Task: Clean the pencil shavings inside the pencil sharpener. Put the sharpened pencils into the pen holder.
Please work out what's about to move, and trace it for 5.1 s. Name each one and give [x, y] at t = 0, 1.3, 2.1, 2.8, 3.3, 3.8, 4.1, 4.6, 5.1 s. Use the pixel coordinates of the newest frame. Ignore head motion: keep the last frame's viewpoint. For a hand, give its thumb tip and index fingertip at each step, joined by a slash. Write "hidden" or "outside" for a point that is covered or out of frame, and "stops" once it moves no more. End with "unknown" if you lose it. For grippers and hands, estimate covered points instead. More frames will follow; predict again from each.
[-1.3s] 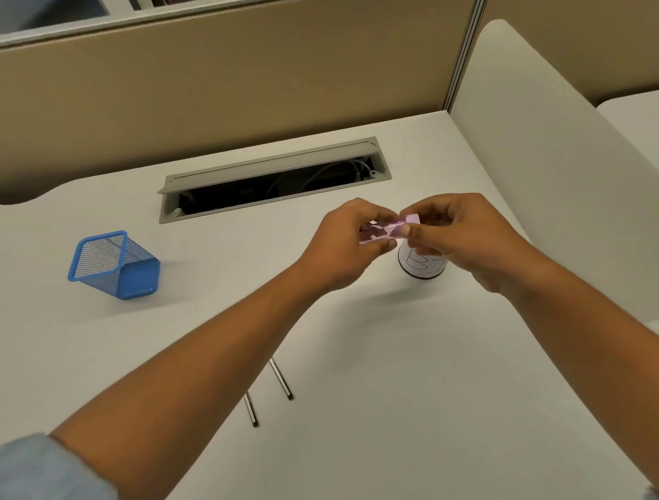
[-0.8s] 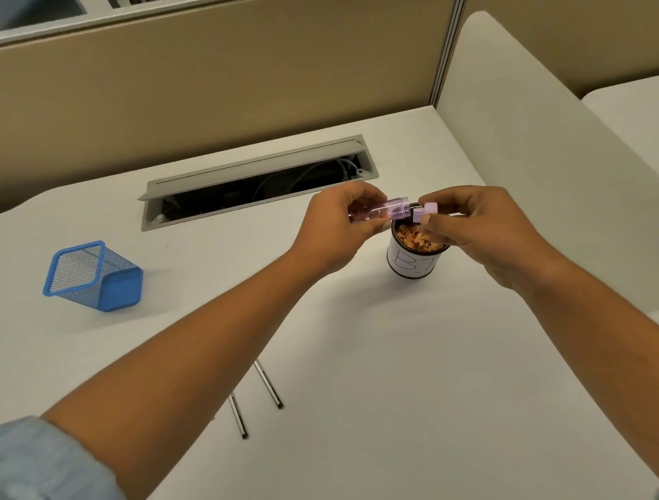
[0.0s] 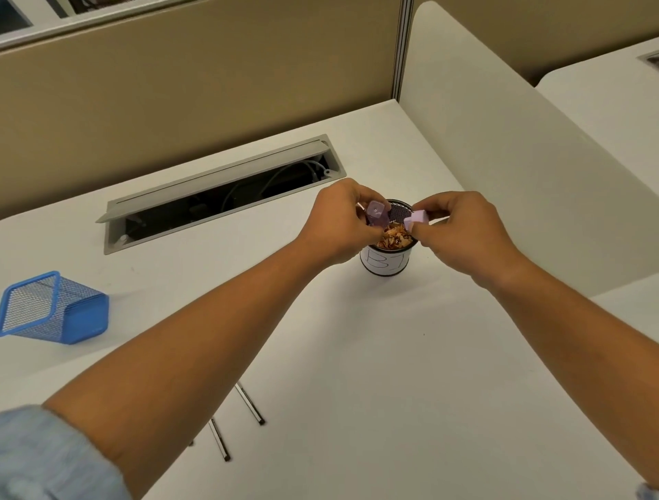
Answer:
clear purple sharpener container: [377, 213] [289, 297] outside outside outside outside outside outside outside
lilac sharpener cap: [416, 220] [344, 274] outside outside outside outside outside outside outside
left hand: [381, 228]/[386, 208] [303, 304]/[294, 278] outside outside outside outside outside outside outside
right hand: [410, 217]/[410, 213] [339, 290]/[345, 257] outside outside outside outside outside outside outside

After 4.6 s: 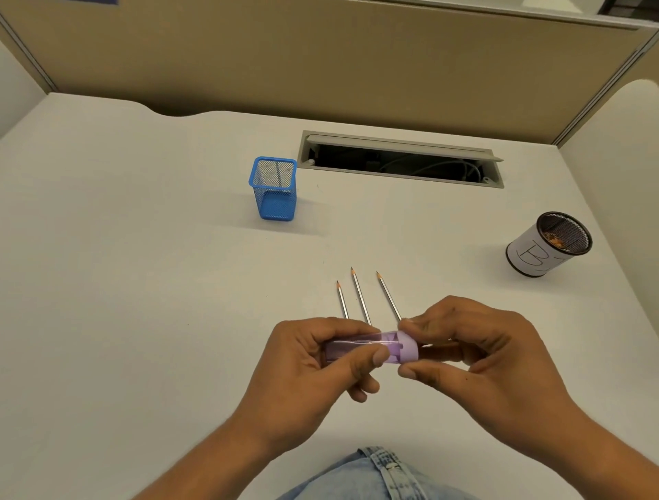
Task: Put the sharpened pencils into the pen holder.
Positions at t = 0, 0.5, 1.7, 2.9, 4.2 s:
clear purple sharpener container: [358, 348] [347, 346] [331, 337] stops
lilac sharpener cap: [407, 347] [379, 345] [354, 336] stops
short striped pencil: [343, 302] [343, 302] [343, 302] [343, 307] [305, 204]
medium striped pencil: [392, 303] [392, 303] [392, 303] [392, 302] [361, 184]
left hand: [382, 350]/[384, 332] [344, 356]/[349, 334] [328, 343]/[327, 323] [339, 282]/[320, 297] [296, 181]/[300, 185]
right hand: [405, 372]/[398, 339] [375, 358]/[376, 335] [353, 340]/[350, 328] [386, 281]/[382, 279] [371, 176]/[371, 172]

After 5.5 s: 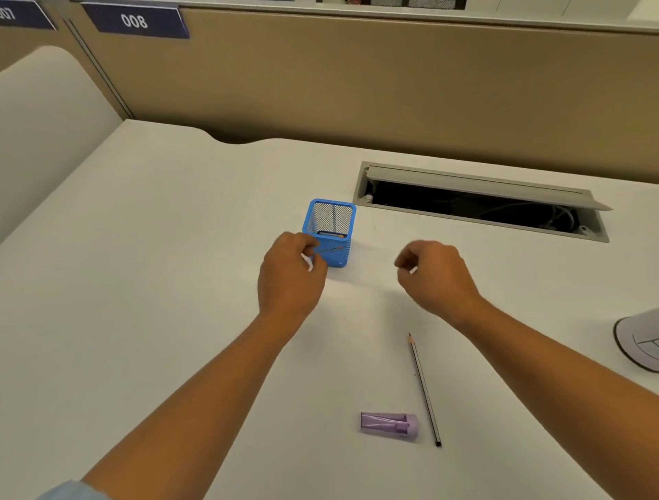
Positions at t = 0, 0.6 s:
long striped pencil: [424, 390] [437, 398]
left hand: [314, 257]/[316, 244] [332, 343]/[324, 320]
right hand: [405, 269]/[397, 266] [420, 348]/[420, 339]

